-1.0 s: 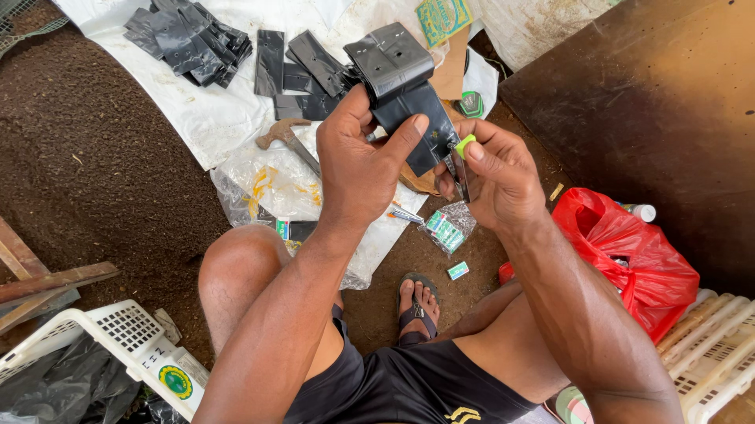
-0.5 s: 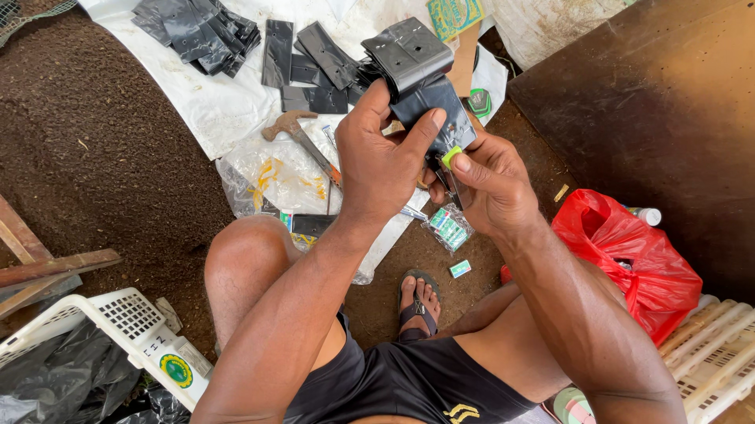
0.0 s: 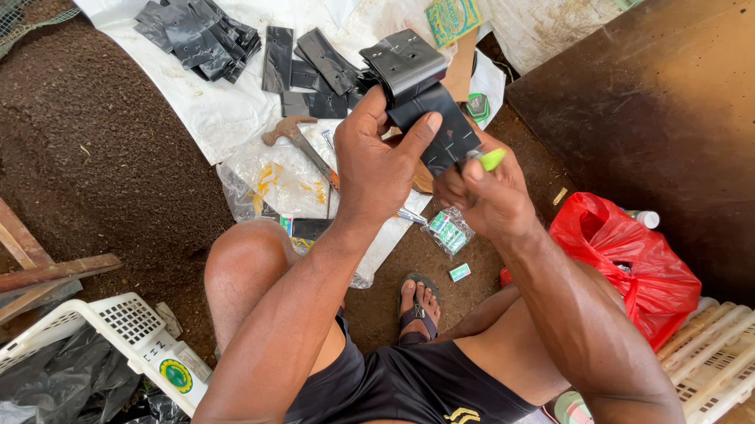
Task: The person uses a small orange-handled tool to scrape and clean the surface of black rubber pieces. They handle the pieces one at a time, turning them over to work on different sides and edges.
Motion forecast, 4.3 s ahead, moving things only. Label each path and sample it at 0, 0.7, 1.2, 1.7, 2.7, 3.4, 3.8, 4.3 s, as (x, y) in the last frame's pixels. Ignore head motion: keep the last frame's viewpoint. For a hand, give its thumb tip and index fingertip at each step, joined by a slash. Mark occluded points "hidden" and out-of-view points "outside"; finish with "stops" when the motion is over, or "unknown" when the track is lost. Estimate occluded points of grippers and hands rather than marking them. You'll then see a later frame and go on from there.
folded bundle of black plastic bags: (420, 97) (433, 114) (426, 106) (398, 76) (404, 93) (410, 98) stops
small metal stapler with green tips: (480, 166) (517, 143) (525, 142) (467, 158) (452, 179) (444, 173) (444, 169) (461, 166)
left hand: (433, 115)/(430, 96) (418, 106)/(432, 119) (437, 120)/(436, 99) (417, 109)/(402, 76) (416, 101)/(413, 93) (419, 106)/(413, 99) stops
right hand: (459, 165)/(440, 127) (467, 138)/(471, 138) (478, 133)/(475, 141) (476, 154)/(456, 134) (469, 149)/(436, 141) (457, 148)/(432, 146) (450, 147)/(438, 152) (477, 136)/(449, 139)

